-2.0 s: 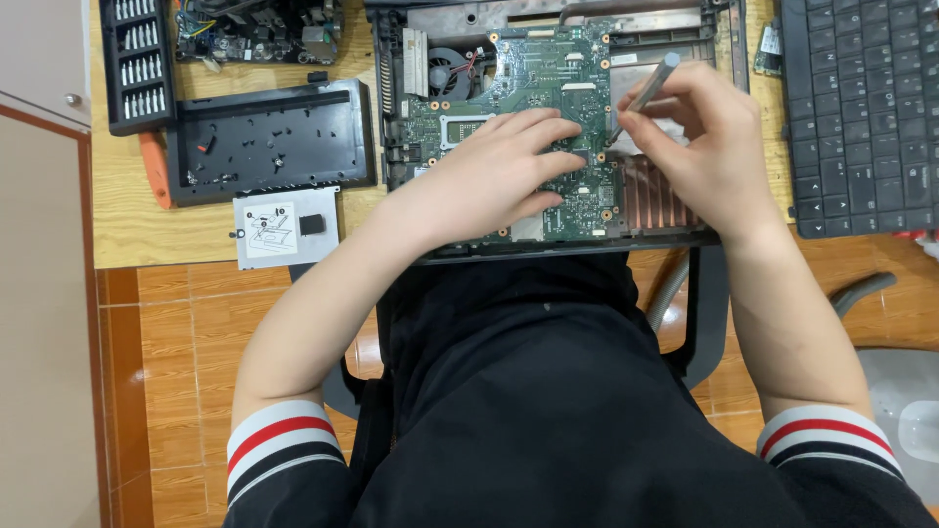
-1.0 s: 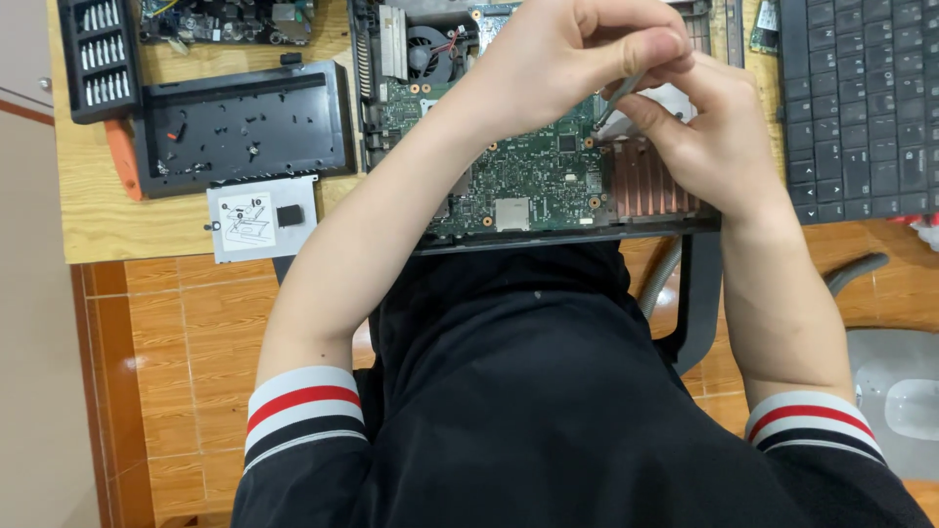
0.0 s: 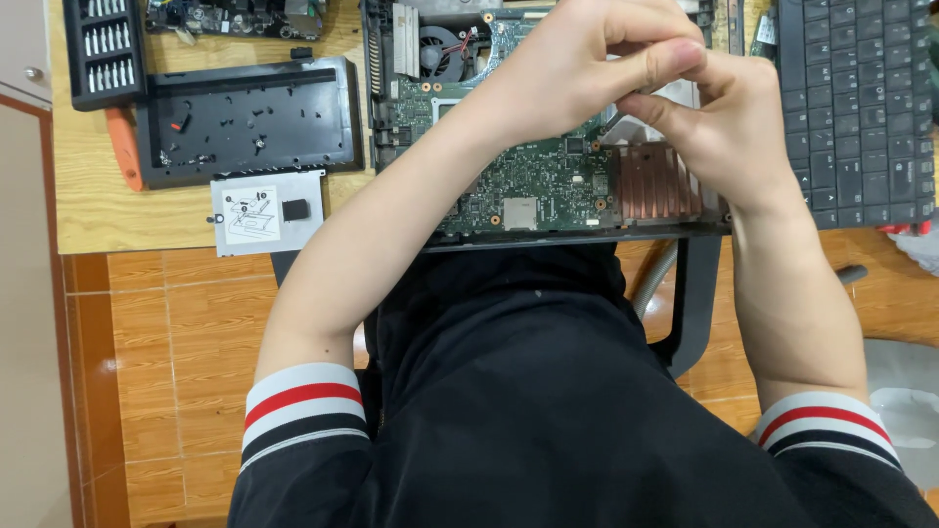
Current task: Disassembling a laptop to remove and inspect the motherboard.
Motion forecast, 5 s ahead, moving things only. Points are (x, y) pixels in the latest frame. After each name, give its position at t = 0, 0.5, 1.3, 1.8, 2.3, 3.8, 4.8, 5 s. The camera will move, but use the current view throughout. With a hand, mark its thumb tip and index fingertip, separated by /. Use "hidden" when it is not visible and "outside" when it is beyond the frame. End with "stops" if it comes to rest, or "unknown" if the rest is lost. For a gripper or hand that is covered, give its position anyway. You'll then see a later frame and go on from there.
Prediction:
silver precision screwdriver: (624, 109) (640, 95) (639, 88) (637, 91) (628, 100) (626, 110) stops
left hand: (692, 63)/(697, 60) (692, 55)/(696, 54) (680, 56)/(690, 51) (682, 54)/(687, 56) (678, 59)/(688, 47) (672, 75)/(676, 59) (671, 68)/(680, 52) (677, 73)/(683, 56)
right hand: (626, 102)/(636, 82) (624, 105)/(648, 42) (624, 110)/(635, 60) (617, 97)/(634, 47) (611, 100)/(626, 34) (631, 125)/(630, 86) (619, 118)/(629, 70) (627, 128)/(629, 70)

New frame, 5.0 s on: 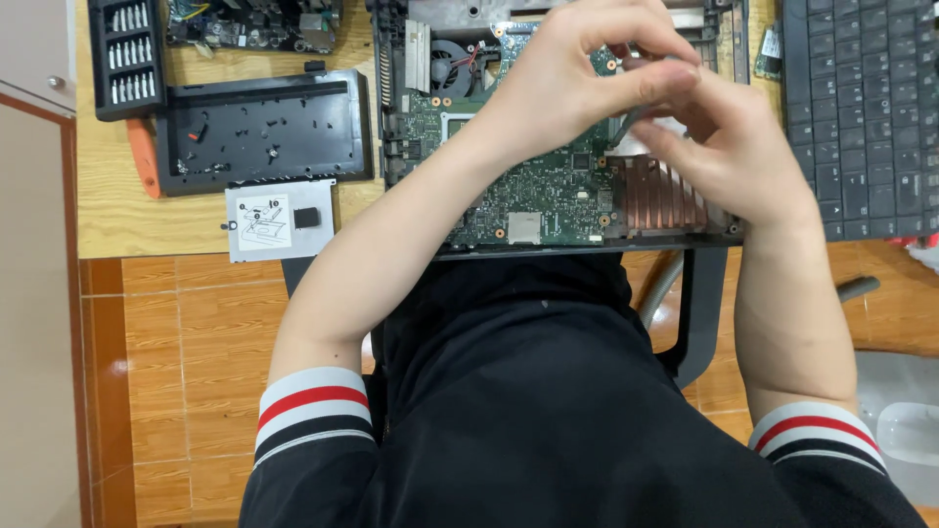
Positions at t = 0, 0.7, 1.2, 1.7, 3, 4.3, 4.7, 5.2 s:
silver precision screwdriver: (631, 114) (634, 114) (638, 109) (636, 110) (650, 114) (763, 102) (751, 95) (772, 89)
tiny black screw: (602, 161) (602, 161) (602, 161) (602, 161) (612, 149) (346, 135) (290, 135) hidden
left hand: (684, 78)/(691, 61) (681, 83)/(687, 63) (686, 90)/(680, 71) (686, 88)/(681, 73) (608, 156)/(608, 137) (351, 134)/(347, 130) (288, 130)/(278, 124) (282, 111)/(276, 105)
right hand: (634, 133)/(636, 75) (641, 122)/(643, 70) (627, 127)/(643, 74) (627, 122)/(641, 72) (646, 136)/(633, 99) (749, 112)/(748, 102) (741, 104)/(744, 92) (747, 120)/(750, 104)

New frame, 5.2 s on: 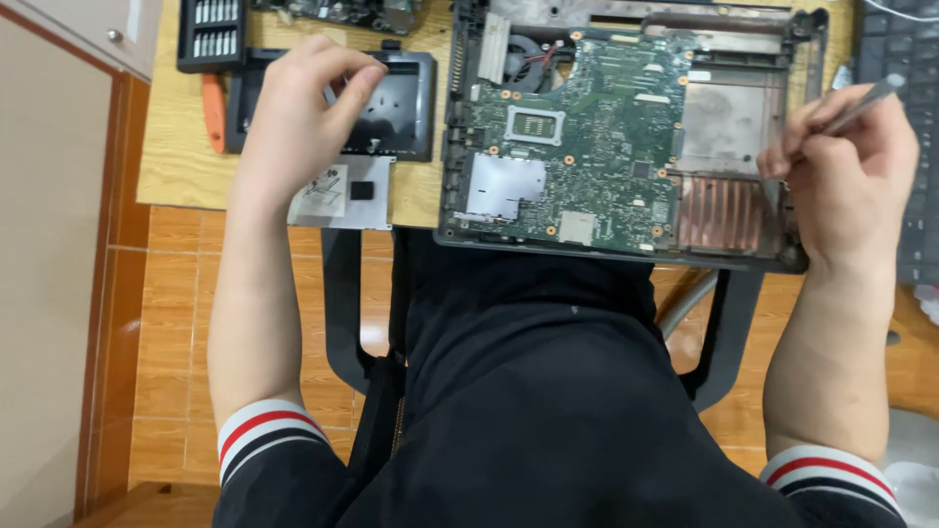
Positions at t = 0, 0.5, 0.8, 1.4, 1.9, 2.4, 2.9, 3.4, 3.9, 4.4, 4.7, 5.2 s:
silver precision screwdriver: (842, 119) (739, 110) (723, 104) (879, 102) (809, 265) (727, 247) (757, 252) (775, 224) (849, 205) (889, 212) (885, 216) (882, 174)
green laptop motherboard: (584, 144) (584, 144) (589, 133) (633, 123) (657, 107) (628, 112) (638, 107) (647, 104) (672, 119) (690, 141) (687, 143) (686, 124)
left hand: (381, 74)/(375, 68) (566, 135)/(570, 103) (573, 134)/(580, 99) (514, 90)/(519, 47) (568, 157)/(611, 51) (584, 213)/(586, 68) (568, 225)/(569, 75) (575, 244)/(564, 97) (554, 274)/(575, 121) (496, 123)/(560, 105) (528, 146)/(561, 112) (536, 143)/(571, 108)
right hand: (813, 146)/(819, 130) (702, 126)/(692, 126) (680, 131)/(679, 127) (773, 110)/(781, 82) (799, 164)/(816, 154) (680, 205)/(703, 157) (687, 205)/(732, 154) (716, 204)/(688, 210) (797, 184)/(757, 180) (846, 187)/(802, 190) (841, 189)/(803, 190) (834, 157)/(810, 173)

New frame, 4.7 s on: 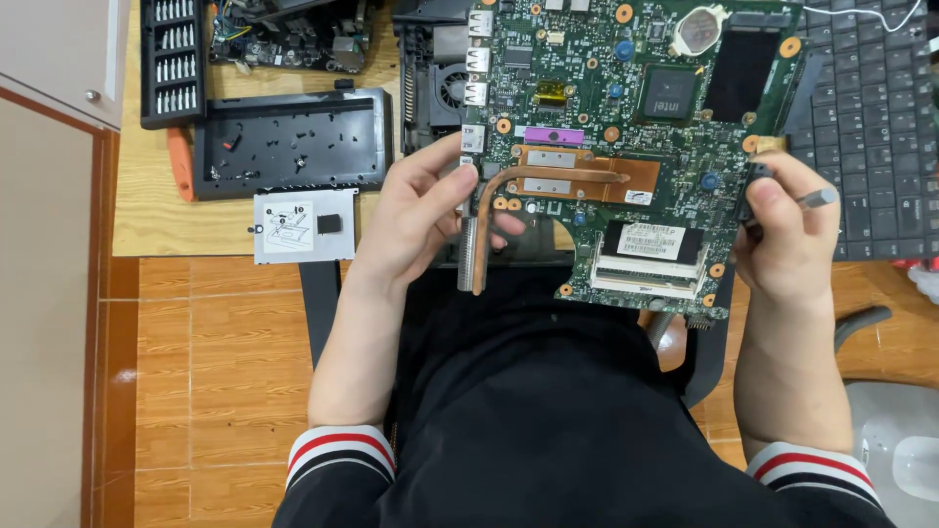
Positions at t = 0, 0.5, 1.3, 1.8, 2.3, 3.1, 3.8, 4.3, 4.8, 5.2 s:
silver precision screwdriver: (807, 201) (798, 163) (782, 162) (785, 168) (737, 174) (720, 180) (703, 165) (699, 168) (776, 137) (738, 155)
green laptop motherboard: (625, 151) (621, 134) (603, 132) (603, 134) (579, 152) (574, 169) (573, 165) (572, 170) stops
left hand: (470, 169)/(501, 134) (477, 165)/(509, 130) (478, 159)/(506, 129) (476, 158)/(504, 129) (476, 169)/(489, 154) (488, 176)/(487, 178) (484, 178)/(468, 131) (487, 184)/(465, 132) (473, 170)/(465, 151) (520, 195)/(523, 175)
right hand: (766, 181)/(735, 185) (755, 151)/(737, 168) (735, 146)/(724, 167) (736, 151)/(724, 169) (690, 177)/(675, 162) (675, 190)/(666, 154) (665, 168)/(670, 141) (660, 175)/(670, 151) (799, 110)/(761, 128) (744, 130)/(732, 152)

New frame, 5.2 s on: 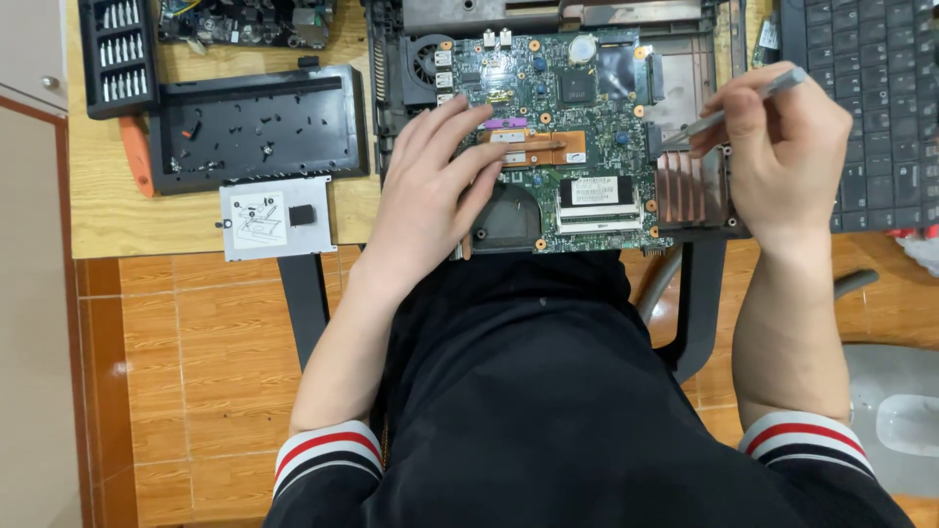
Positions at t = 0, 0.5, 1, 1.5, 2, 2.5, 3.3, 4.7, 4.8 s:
silver precision screwdriver: (731, 111) (669, 103) (576, 114) (558, 116) (564, 112) (714, 65) (694, 43) (683, 128) (674, 130)
left hand: (496, 167)/(498, 144) (496, 170)/(499, 145) (495, 171)/(498, 148) (495, 168)/(495, 146) (494, 174)/(497, 149) (490, 170)/(493, 143) (492, 172)/(494, 144) (452, 142)/(418, 171) (461, 147)/(424, 171)
right hand: (738, 83)/(724, 108) (688, 84)/(662, 79) (570, 102)/(566, 104) (530, 117)/(551, 110) (551, 102)/(566, 96) (711, 21)/(717, 48) (704, 11)/(695, 29) (643, 144)/(657, 144) (641, 146)/(661, 152)

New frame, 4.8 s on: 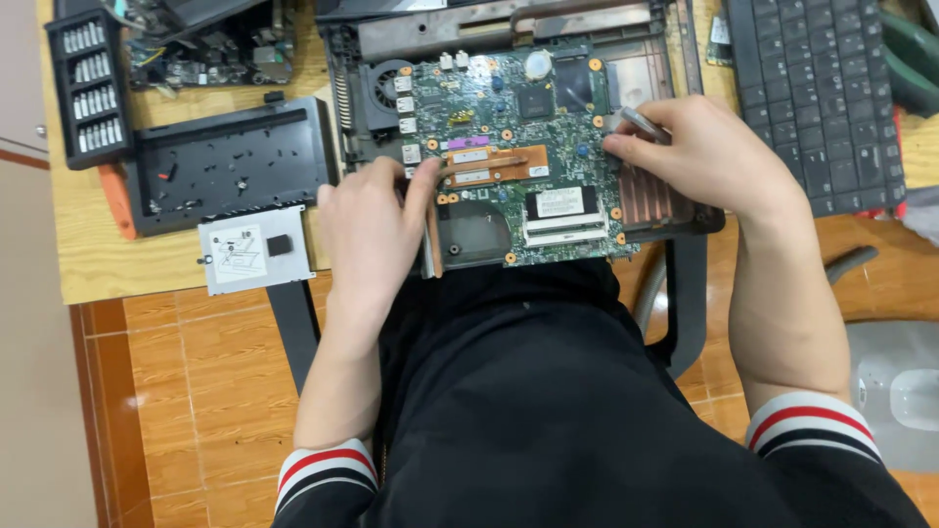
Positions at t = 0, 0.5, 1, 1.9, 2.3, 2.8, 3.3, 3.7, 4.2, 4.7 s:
silver precision screwdriver: (643, 125) (664, 131) (689, 117) (692, 129) (719, 133) (711, 138) (741, 86) (764, 148) (754, 177) (766, 146)
green laptop motherboard: (515, 155) (534, 144) (525, 116) (503, 90) (505, 89) (500, 87) (483, 53) (520, 189) (491, 125) (499, 105)
left hand: (435, 163)/(403, 189) (416, 153)/(407, 181) (400, 166)/(394, 159) (368, 146)/(371, 155) (367, 158)/(358, 156) (361, 144)/(362, 149) (355, 151)/(332, 146) (375, 194)/(357, 174) (382, 184)/(363, 143) (384, 191)/(377, 171)
right hand: (612, 144)/(633, 147) (645, 144)/(648, 151) (649, 132)/(656, 130) (646, 134)/(629, 129) (663, 136)/(647, 133) (658, 136)/(637, 136) (651, 87)/(658, 65) (657, 124)/(664, 104) (655, 156)/(684, 128) (680, 128)/(688, 103)

